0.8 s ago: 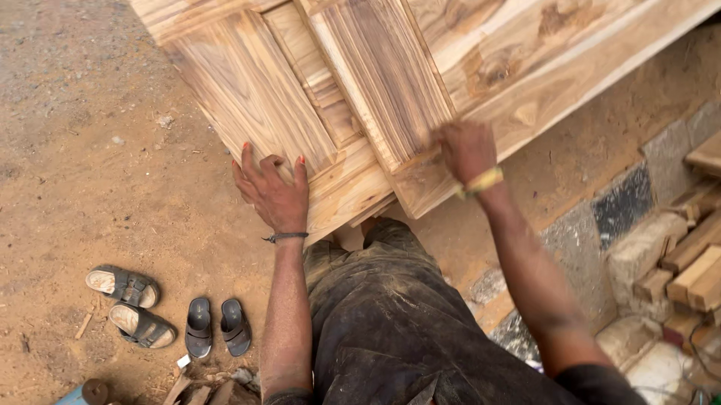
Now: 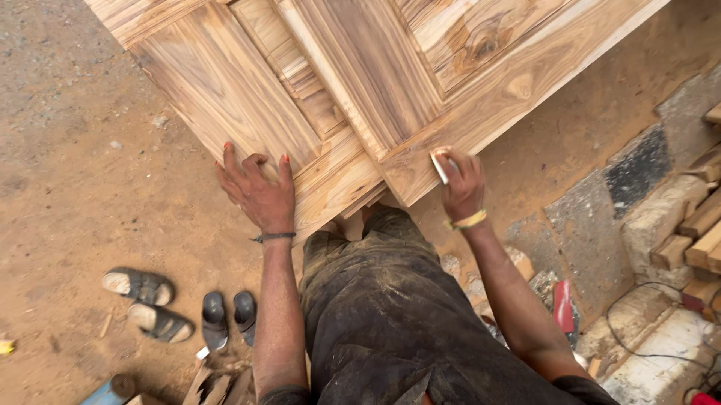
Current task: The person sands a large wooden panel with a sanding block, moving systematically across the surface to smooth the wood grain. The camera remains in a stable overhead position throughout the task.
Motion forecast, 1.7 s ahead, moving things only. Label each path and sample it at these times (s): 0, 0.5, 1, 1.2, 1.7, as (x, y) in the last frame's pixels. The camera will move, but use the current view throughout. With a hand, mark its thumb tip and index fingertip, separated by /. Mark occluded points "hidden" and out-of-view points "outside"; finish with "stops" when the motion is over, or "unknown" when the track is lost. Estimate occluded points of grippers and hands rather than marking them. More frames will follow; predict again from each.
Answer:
small white sanding block: (439, 166) (459, 145) (421, 169) (409, 192) (444, 160)
right hand: (445, 169)/(437, 155) (460, 154)/(459, 144) (424, 176)/(420, 169) (421, 189)/(415, 183) (449, 156)/(441, 160)

